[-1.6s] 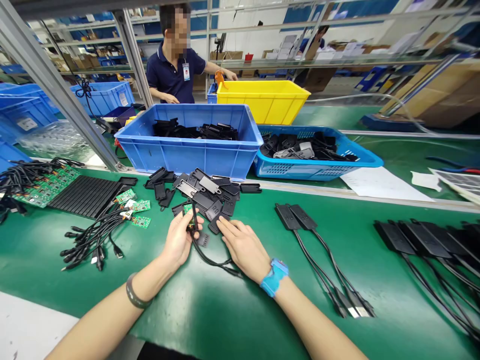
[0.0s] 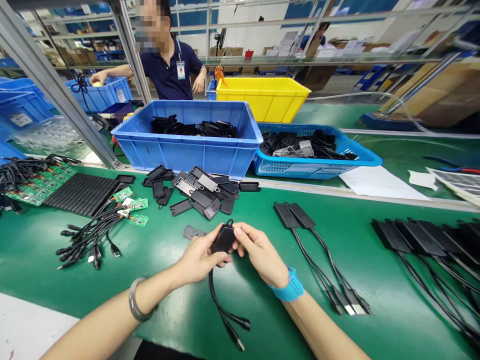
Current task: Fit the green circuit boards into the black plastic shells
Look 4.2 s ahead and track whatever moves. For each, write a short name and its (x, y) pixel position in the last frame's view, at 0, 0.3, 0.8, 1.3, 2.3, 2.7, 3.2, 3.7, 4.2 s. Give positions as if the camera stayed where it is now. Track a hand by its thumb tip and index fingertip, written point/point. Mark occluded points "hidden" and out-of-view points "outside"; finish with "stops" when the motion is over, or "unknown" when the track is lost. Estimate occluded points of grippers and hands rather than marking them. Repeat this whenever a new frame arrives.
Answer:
green circuit board with cables in black shell base: (221, 242) (225, 231) (270, 215) (278, 217) stops
black plastic shell cover: (223, 239) (225, 228) (269, 212) (278, 216) stops
black plastic shell base: (193, 233) (193, 233) (193, 233) (193, 233) (201, 219) (202, 221) (205, 224) (205, 225) (205, 234)
green circuit board with black cables: (139, 204) (139, 204) (139, 204) (137, 200) (239, 210) (216, 215) (209, 224) (209, 224) (206, 233)
left hand: (232, 254)/(232, 227) (235, 263)/(228, 218) (180, 219)/(190, 206) (103, 205)/(112, 205) (201, 209)/(208, 214) (201, 214)/(207, 212) (209, 226)/(209, 209) (209, 228)/(210, 209) (211, 224)/(209, 221)
right hand: (233, 226)/(227, 232) (224, 237)/(226, 214) (273, 221)/(268, 207) (231, 238)/(223, 234) (230, 230)/(232, 232) (233, 236)/(229, 225) (228, 243)/(219, 233) (228, 242)/(218, 233) (213, 248)/(218, 262)

